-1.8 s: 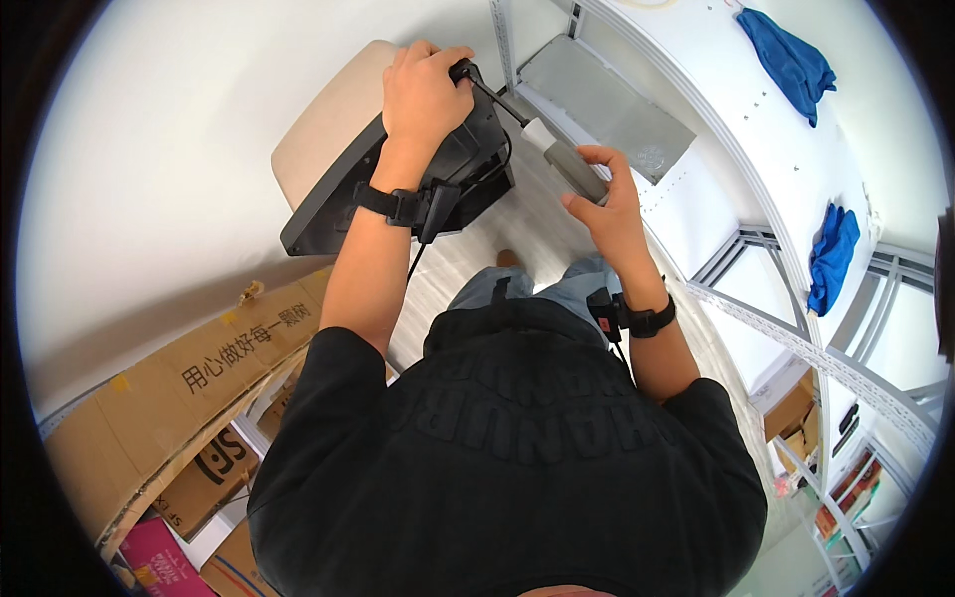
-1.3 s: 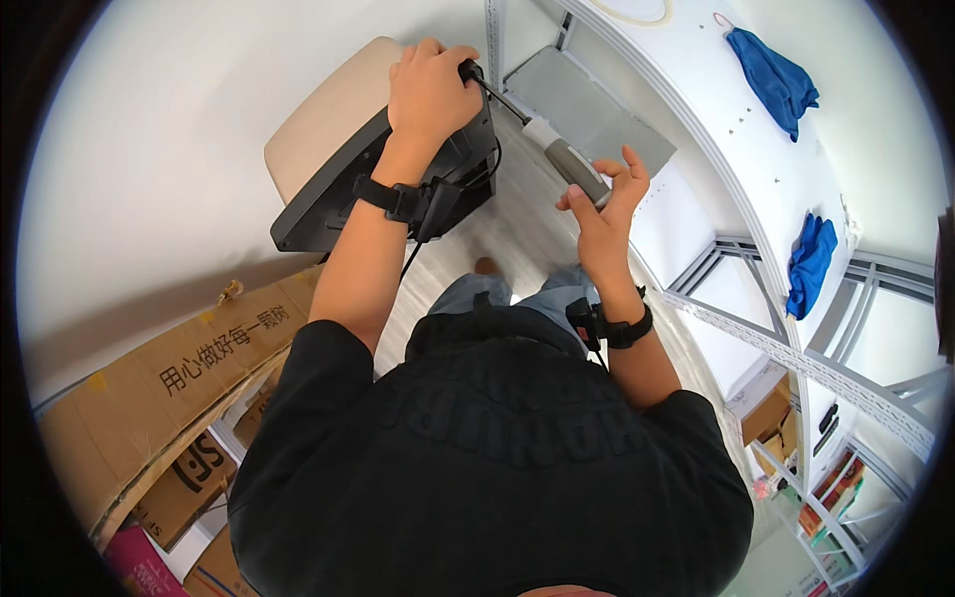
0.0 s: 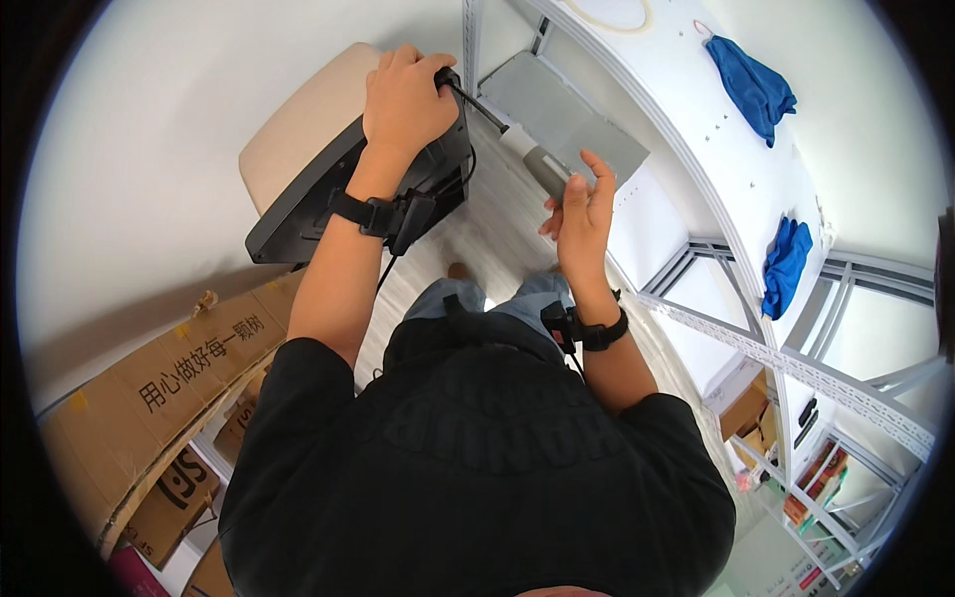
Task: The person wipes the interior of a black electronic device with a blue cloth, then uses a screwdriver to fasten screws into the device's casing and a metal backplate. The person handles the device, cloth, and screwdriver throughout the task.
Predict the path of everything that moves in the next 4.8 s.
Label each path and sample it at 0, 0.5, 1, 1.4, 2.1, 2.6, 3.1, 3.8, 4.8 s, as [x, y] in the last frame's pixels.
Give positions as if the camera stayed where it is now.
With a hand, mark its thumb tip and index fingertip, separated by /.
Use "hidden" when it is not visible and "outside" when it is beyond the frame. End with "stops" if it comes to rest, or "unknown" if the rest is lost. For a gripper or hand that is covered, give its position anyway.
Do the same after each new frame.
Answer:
gray and white screwdriver: [525, 146] [530, 147] [527, 155] [547, 162] [732, 240] [753, 264] [735, 218] [589, 196] [522, 201]
small metal screw: hidden hidden hidden hidden [769, 192] [757, 187] [739, 151] [514, 153] [476, 147]
left hand: [439, 82]/[452, 60] [443, 85]/[456, 63] [439, 82]/[454, 61] [443, 85]/[453, 62] [703, 170]/[709, 158] [738, 185]/[738, 179] [710, 134]/[708, 141] [496, 148]/[502, 155] [457, 143]/[466, 142]
right hand: [560, 181]/[588, 154] [585, 176]/[596, 153] [583, 177]/[557, 173] [603, 191]/[578, 182] [728, 276]/[729, 254] [754, 292]/[755, 271] [745, 241]/[741, 221] [616, 214]/[601, 194] [532, 224]/[532, 206]

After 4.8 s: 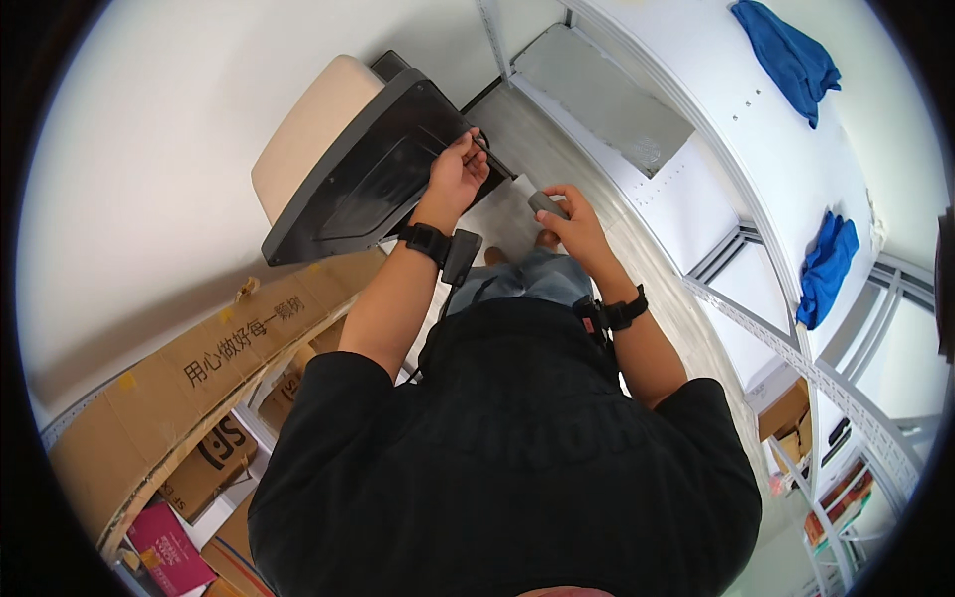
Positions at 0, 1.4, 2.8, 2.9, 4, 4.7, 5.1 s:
gray and white screwdriver: [530, 191] [509, 177] [511, 167] [511, 167] [627, 217] [774, 187] [774, 171]
small metal screw: [476, 139] [459, 121] hidden hidden hidden hidden hidden
left hand: [466, 134]/[475, 131] [459, 127]/[469, 122] [459, 135]/[468, 131] [461, 134]/[469, 130] [614, 147]/[620, 140] [738, 94]/[735, 81] [743, 78]/[738, 78]
right hand: [540, 215]/[543, 196] [521, 206]/[537, 178] [535, 188]/[547, 175] [535, 187]/[546, 176] [625, 243]/[633, 232] [776, 210]/[775, 202] [776, 196]/[777, 183]

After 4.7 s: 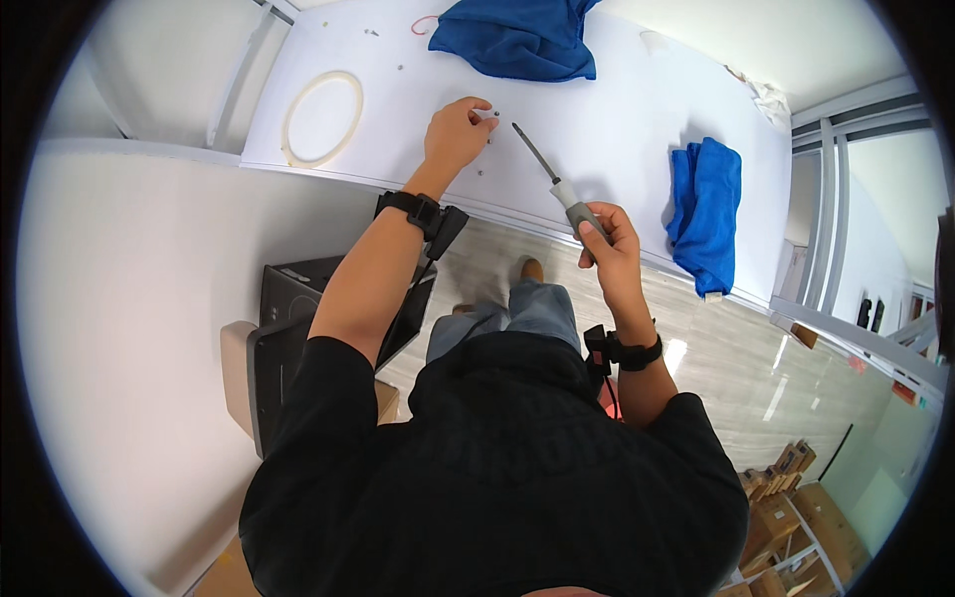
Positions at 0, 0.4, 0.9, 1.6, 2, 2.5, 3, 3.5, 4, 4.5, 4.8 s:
gray and white screwdriver: [569, 199] [552, 187] [415, 301] [341, 467] [324, 467] [312, 466] stops
small metal screw: [497, 113] [481, 113] [332, 293] [304, 457] [274, 451] [274, 447] hidden hidden hidden hidden hidden
left hand: [493, 123]/[486, 110] [476, 111]/[477, 112] [330, 291]/[337, 286] [303, 446]/[307, 443] [276, 440]/[278, 434] [275, 438]/[277, 432] [274, 434]/[253, 432] stops
right hand: [583, 222]/[583, 210] [567, 213]/[567, 192] [440, 311]/[429, 292] [356, 474]/[346, 461] [339, 480]/[332, 462] [326, 479]/[321, 462] [327, 477]/[325, 461] [316, 479]/[324, 464] [317, 478]/[321, 463] [318, 473]/[322, 463] [320, 470]/[322, 461]

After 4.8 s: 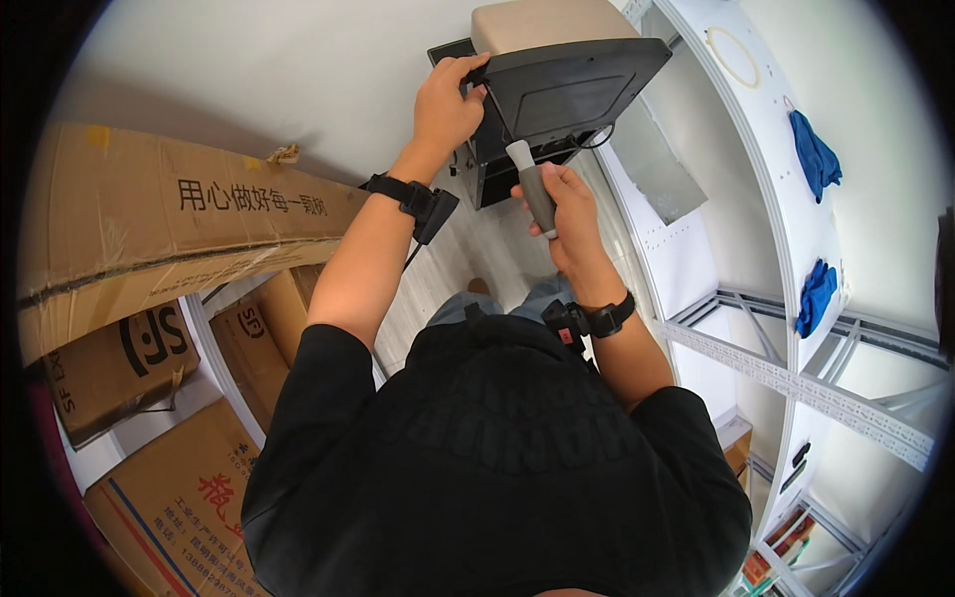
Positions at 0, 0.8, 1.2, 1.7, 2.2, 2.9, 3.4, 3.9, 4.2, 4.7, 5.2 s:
gray and white screwdriver: [522, 160] [528, 156] [546, 182] [581, 191] [690, 195] [786, 245] [787, 221] [739, 198] [697, 203] [572, 213] [526, 212]
small metal screw: [783, 171] [783, 171] [783, 171] [783, 171] [783, 171] [783, 171] [783, 166] [705, 131] [640, 141] [495, 175] [476, 164]
left hand: [478, 87]/[485, 55] [479, 86]/[484, 58] [480, 81]/[482, 55] [471, 81]/[474, 54] [645, 116]/[652, 108] [775, 172]/[777, 165] [781, 165]/[777, 165] [698, 123]/[703, 130] [630, 137]/[639, 142] [489, 171]/[499, 177] [471, 158]/[479, 164]
right hand: [540, 172]/[534, 170] [543, 170]/[540, 165] [565, 197]/[560, 188] [597, 208]/[593, 200] [697, 221]/[694, 206] [784, 260]/[784, 254] [787, 238]/[787, 228] [749, 217]/[743, 202] [711, 222]/[703, 205] [594, 233]/[588, 211] [535, 236]/[540, 213]

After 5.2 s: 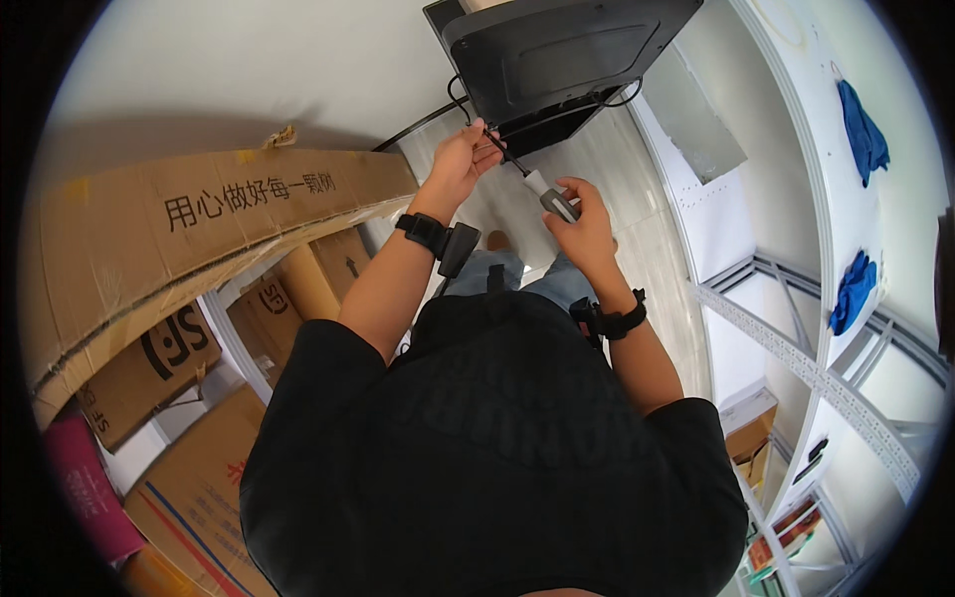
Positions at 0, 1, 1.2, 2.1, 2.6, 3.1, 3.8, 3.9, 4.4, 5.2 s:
gray and white screwdriver: [540, 185] [521, 167] [521, 167] [518, 164] [519, 159] [522, 160] [521, 160] [524, 161] [548, 179] [705, 197]
left hand: [477, 123]/[488, 129] [476, 104]/[464, 89] [475, 99]/[465, 80] [478, 102]/[468, 82] [479, 100]/[468, 78] [479, 99]/[467, 76] [481, 99]/[469, 79] [481, 99]/[469, 78] [483, 93]/[469, 75] [611, 132]/[607, 130]
right hand: [550, 211]/[556, 186] [525, 192]/[534, 176] [523, 191]/[532, 176] [534, 180]/[533, 183] [539, 176]/[533, 178] [541, 172]/[534, 176] [543, 171]/[537, 177] [548, 173]/[539, 179] [573, 191]/[561, 196] [717, 217]/[707, 216]

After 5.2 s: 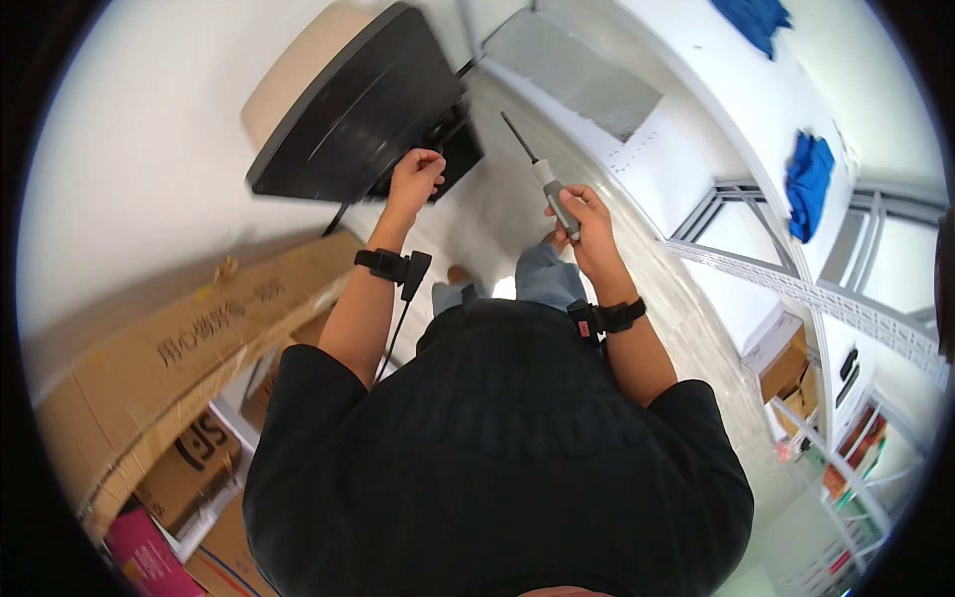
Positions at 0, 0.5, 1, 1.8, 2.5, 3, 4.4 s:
gray and white screwdriver: [546, 176] [707, 162] [725, 136] [590, 124] [429, 222] [412, 234] [404, 237]
small metal screw: hidden [697, 45] [694, 55] [506, 91] [364, 216] [366, 199] hidden
left hand: [442, 160]/[441, 160] [671, 62]/[669, 54] [689, 56]/[688, 52] [490, 94]/[503, 93] [363, 213]/[373, 210] [366, 203]/[372, 199] [360, 202]/[349, 194]
right hand: [566, 191]/[561, 193] [711, 185]/[708, 182] [727, 156]/[729, 154] [618, 138]/[606, 123] [444, 227]/[443, 213] [420, 247]/[424, 237] [414, 241]/[416, 250]

